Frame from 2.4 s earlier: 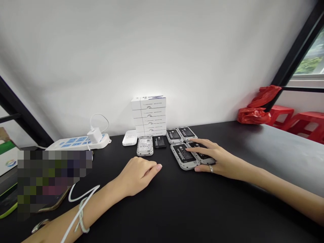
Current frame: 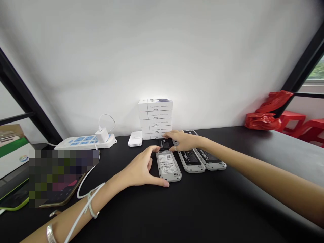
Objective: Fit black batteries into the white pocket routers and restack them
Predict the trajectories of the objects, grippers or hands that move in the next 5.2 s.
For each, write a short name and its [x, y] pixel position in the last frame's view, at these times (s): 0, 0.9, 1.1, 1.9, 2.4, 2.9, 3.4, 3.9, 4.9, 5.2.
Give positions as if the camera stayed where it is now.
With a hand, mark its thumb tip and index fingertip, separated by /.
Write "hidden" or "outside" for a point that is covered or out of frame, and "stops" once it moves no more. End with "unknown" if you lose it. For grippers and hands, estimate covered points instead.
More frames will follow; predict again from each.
white pocket router: [168, 166] [168, 164] [169, 164] [194, 133] stops
white pocket router: [191, 160] [191, 160] [191, 160] [191, 160] [191, 160] [191, 160] [191, 159] [174, 167] [158, 158] [153, 150]
black battery: [166, 144] [168, 158] [168, 160] [193, 130] stops
black battery: [190, 157] [190, 157] [190, 157] [190, 157] [190, 157] [190, 157] [191, 156] [173, 165] [169, 137] [167, 149]
left hand: [167, 186]/[160, 150] [168, 180]/[157, 149] [169, 180]/[158, 148] [163, 165]/[156, 169] [163, 169]/[151, 173] [163, 170]/[151, 174] [163, 170]/[150, 173] [173, 190]/[163, 153] [163, 172]/[152, 143] [154, 158]/[150, 139]
right hand: [170, 151]/[162, 137] [178, 168]/[167, 142] [176, 170]/[166, 148] [193, 141]/[189, 128] [185, 158]/[190, 159] [179, 208]/[191, 206] [201, 176]/[193, 151] [180, 188]/[176, 158] [166, 142]/[166, 134] [167, 157]/[166, 148]

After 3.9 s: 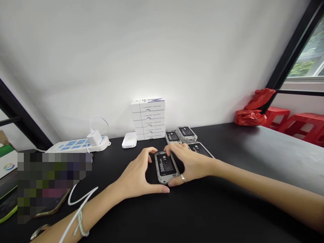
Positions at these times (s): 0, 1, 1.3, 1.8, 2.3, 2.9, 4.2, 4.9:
white pocket router: [186, 132] [186, 132] [186, 132] [186, 132] [186, 132] [186, 132] [186, 132] [180, 135]
white pocket router: [166, 167] [151, 158] [147, 150] [145, 149] [144, 147] [144, 147] hidden hidden
white pocket router: [173, 137] [173, 137] [173, 138] [173, 139] [173, 139] [170, 170] [145, 144] [145, 145]
black battery: [166, 164] [162, 137] [160, 149] [157, 144] [157, 143] [157, 143] hidden hidden
black battery: [173, 136] hidden hidden hidden [172, 137] [168, 167] [157, 142] [157, 142]
left hand: [167, 189]/[157, 153] [157, 171]/[146, 143] [149, 158]/[144, 139] [146, 156]/[142, 139] [150, 157]/[143, 138] [175, 193]/[163, 150] [142, 153]/[146, 137] [150, 157]/[149, 138]
right hand: [174, 187]/[170, 157] [160, 142]/[160, 134] [161, 156]/[161, 148] [158, 150]/[160, 145] [172, 151]/[168, 131] [170, 184]/[165, 158] [157, 152]/[160, 141] [181, 150]/[178, 131]

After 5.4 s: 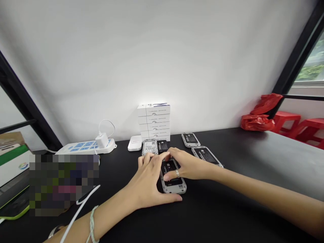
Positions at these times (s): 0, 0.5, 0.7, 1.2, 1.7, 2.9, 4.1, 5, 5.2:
white pocket router: [173, 177] [159, 161] [154, 154] [150, 147] [151, 145] hidden hidden hidden hidden
white pocket router: [207, 157] [207, 157] [207, 157] [207, 157] [207, 157] hidden [191, 162] [157, 146] [152, 143]
white pocket router: [190, 140] hidden hidden hidden [188, 137] [165, 161] [153, 147] stops
black battery: [172, 172] [164, 153] [170, 140] [163, 144] [164, 144] hidden hidden hidden hidden
black battery: [206, 156] [206, 156] [206, 156] [206, 156] [206, 156] hidden [191, 159] [177, 128] [171, 142]
black battery: [190, 138] hidden hidden hidden [188, 135] [169, 156] [164, 143] hidden hidden
left hand: [181, 203]/[171, 155] [167, 175]/[153, 141] [161, 165]/[149, 139] [150, 153]/[148, 138] [153, 155]/[149, 139] [171, 176]/[156, 142] [162, 160]/[160, 142] [161, 161]/[148, 131] [154, 151]/[143, 130]
right hand: [166, 180]/[166, 164] [169, 155]/[167, 139] [169, 139]/[176, 132] [164, 143]/[173, 139] [183, 145]/[184, 127] [172, 159]/[171, 142] [200, 179]/[189, 153] [176, 128]/[180, 123] [169, 138]/[174, 133]

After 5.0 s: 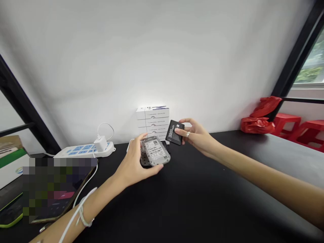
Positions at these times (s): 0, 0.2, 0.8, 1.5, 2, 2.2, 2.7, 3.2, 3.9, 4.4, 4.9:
white pocket router: [155, 151] [151, 147] [150, 143] [150, 143] [150, 143] [150, 143] [166, 152] [174, 173] stops
black battery: [175, 132] [170, 146] [164, 145] [164, 145] [164, 145] [164, 145] [164, 145] [164, 145] [164, 146] [172, 156] [173, 168]
left hand: [159, 166]/[147, 135] [153, 156]/[142, 134] [155, 174]/[143, 179] [155, 173]/[145, 179] [155, 172]/[145, 179] [155, 172]/[145, 179] [155, 172]/[145, 179] [169, 186]/[153, 186] [173, 191]/[154, 186] stops
right hand: [175, 133]/[179, 127] [168, 142]/[174, 137] [184, 149]/[194, 151] [187, 151]/[195, 153] [162, 138]/[170, 147] [156, 141]/[165, 145] [173, 150]/[185, 153] [182, 171]/[195, 172] [164, 146]/[169, 142] [175, 157]/[171, 145] [177, 171]/[171, 156]

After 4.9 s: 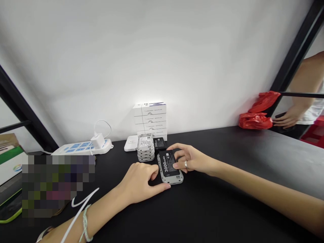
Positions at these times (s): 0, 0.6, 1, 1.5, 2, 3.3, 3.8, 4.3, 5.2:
white pocket router: [170, 168] [172, 169] [172, 168] [179, 145] [175, 144] stops
white pocket router: [145, 142] [145, 142] [145, 142] [145, 142] [145, 142] [168, 167] stops
black battery: [169, 163] [171, 166] [171, 166] [179, 143] [175, 142] stops
black battery: [159, 142] [159, 142] [159, 142] [159, 142] [159, 142] [159, 142] [159, 142] [161, 144] [167, 162]
left hand: [168, 186]/[150, 181] [169, 185]/[150, 181] [168, 183]/[150, 181] [159, 174]/[148, 181] [158, 174]/[147, 180] [167, 184]/[149, 181] stops
right hand: [173, 167]/[168, 152] [180, 190]/[166, 154] [179, 188]/[166, 153] [182, 153]/[174, 137] [178, 151]/[172, 134] [177, 166]/[181, 161] [166, 152]/[167, 144] [159, 154]/[159, 140] [170, 176]/[165, 153]

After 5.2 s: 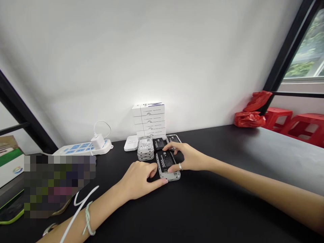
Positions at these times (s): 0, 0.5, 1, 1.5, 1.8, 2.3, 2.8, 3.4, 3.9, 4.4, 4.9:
white pocket router: [145, 145] [145, 145] [145, 145] [145, 145] [145, 145] [145, 145] [145, 145] [144, 146] [163, 153] [167, 165] [168, 166]
white pocket router: [168, 167] [168, 165] [168, 165] [172, 165] [188, 137] [188, 140] [187, 139] [187, 139] [187, 139] [187, 139] hidden
black battery: [167, 160] [167, 162] [167, 163] [171, 162] [187, 135] [188, 138] [186, 138] [186, 138] [186, 138] [186, 138] hidden
left hand: [166, 180]/[149, 179] [166, 178]/[149, 179] [166, 179]/[149, 178] [162, 172]/[149, 178] [159, 172]/[149, 178] [158, 172]/[148, 178] [159, 172]/[148, 178] [158, 171]/[149, 179] [162, 176]/[149, 178] [165, 180]/[149, 178] [165, 180]/[149, 178]
right hand: [170, 173]/[164, 151] [174, 186]/[165, 150] [173, 184]/[165, 155] [179, 181]/[170, 152] [190, 147]/[193, 134] [191, 147]/[197, 137] [186, 139]/[186, 131] [145, 159]/[144, 135] [166, 168]/[162, 141] [175, 180]/[167, 153] [162, 154]/[158, 139]

